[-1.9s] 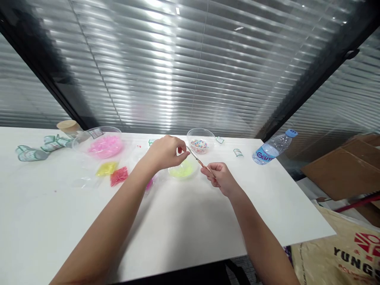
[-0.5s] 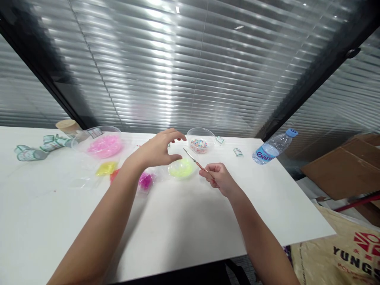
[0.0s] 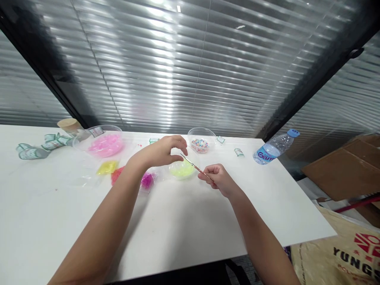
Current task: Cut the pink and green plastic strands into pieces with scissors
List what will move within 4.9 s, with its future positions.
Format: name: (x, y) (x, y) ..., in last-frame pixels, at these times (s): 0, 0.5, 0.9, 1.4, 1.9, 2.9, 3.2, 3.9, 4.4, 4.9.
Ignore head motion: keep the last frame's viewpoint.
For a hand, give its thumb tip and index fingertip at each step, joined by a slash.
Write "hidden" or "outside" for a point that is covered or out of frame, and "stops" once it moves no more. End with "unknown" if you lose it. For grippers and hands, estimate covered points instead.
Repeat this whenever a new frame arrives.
small rose-gold scissors: (199, 169) (199, 170) (199, 171) (204, 163) (205, 161) (200, 169) (199, 169) (204, 164) stops
left hand: (185, 158)/(188, 157) (184, 159)/(188, 159) (184, 159)/(187, 158) (174, 158)/(182, 159) (181, 169)/(188, 167) (188, 160)/(197, 148) (186, 161)/(196, 149) (179, 161)/(185, 162) (176, 161)/(190, 158) (174, 167)/(179, 167)
right hand: (197, 175)/(210, 181) (196, 175)/(210, 181) (195, 176)/(211, 181) (201, 167)/(214, 175) (202, 165)/(213, 173) (198, 175)/(215, 180) (197, 176)/(214, 180) (202, 169)/(217, 175) stops

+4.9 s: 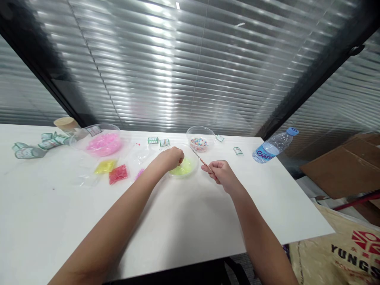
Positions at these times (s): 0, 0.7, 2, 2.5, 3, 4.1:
small rose-gold scissors: (203, 162) (200, 165) (198, 169) stops
left hand: (173, 166)/(178, 166) (180, 152)/(182, 150) (183, 159)/(188, 156) (177, 158)/(183, 157) (175, 166)/(177, 166) (184, 159)/(185, 155)
right hand: (200, 166)/(218, 173) (199, 171)/(217, 176) (196, 174)/(212, 179) (197, 176)/(214, 180) (200, 171)/(216, 177) (199, 175)/(216, 179)

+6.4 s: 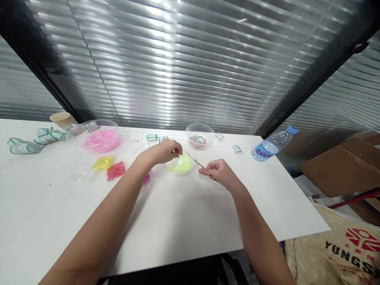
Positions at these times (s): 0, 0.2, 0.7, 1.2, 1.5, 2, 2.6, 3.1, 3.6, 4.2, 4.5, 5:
left hand: (177, 156)/(180, 159) (179, 152)/(182, 153) (186, 151)/(189, 153) (188, 152)/(192, 154) (186, 152)/(191, 154) (182, 148)/(184, 151) (171, 161)/(177, 162) (171, 153)/(179, 155) (180, 147)/(182, 147) (184, 151)/(189, 150) (185, 152)/(190, 152) (182, 155)/(186, 155)

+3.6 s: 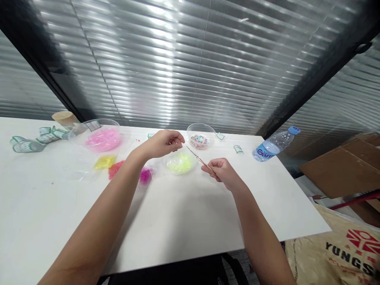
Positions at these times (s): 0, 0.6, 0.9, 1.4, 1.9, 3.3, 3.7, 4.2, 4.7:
left hand: (181, 147)/(183, 146) (185, 150)/(190, 149) (187, 151)/(191, 152) (183, 154)/(187, 154) (175, 155)/(178, 157) (181, 146)/(183, 146) (183, 146)/(184, 144) (186, 150)/(191, 122) (191, 152)/(195, 124)

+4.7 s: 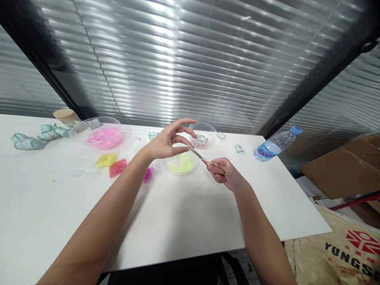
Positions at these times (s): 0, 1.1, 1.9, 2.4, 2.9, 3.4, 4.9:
small rose-gold scissors: (204, 160) (201, 164) (202, 163) (202, 164) (202, 166) stops
left hand: (192, 151)/(196, 123) (187, 155)/(199, 135) (171, 155)/(176, 154) (173, 158)/(182, 155) (185, 155)/(193, 148) (189, 155)/(198, 148) (177, 158)/(182, 159)

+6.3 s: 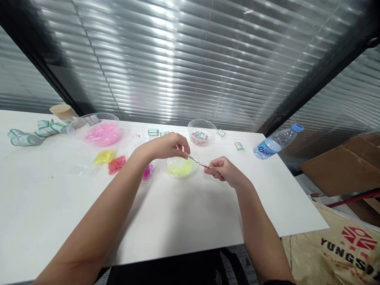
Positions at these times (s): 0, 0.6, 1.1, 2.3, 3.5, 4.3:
left hand: (186, 156)/(188, 155) (184, 158)/(185, 157) (179, 162)/(180, 162) (180, 154)/(184, 154) (187, 156)/(190, 156) (169, 156)/(176, 156)

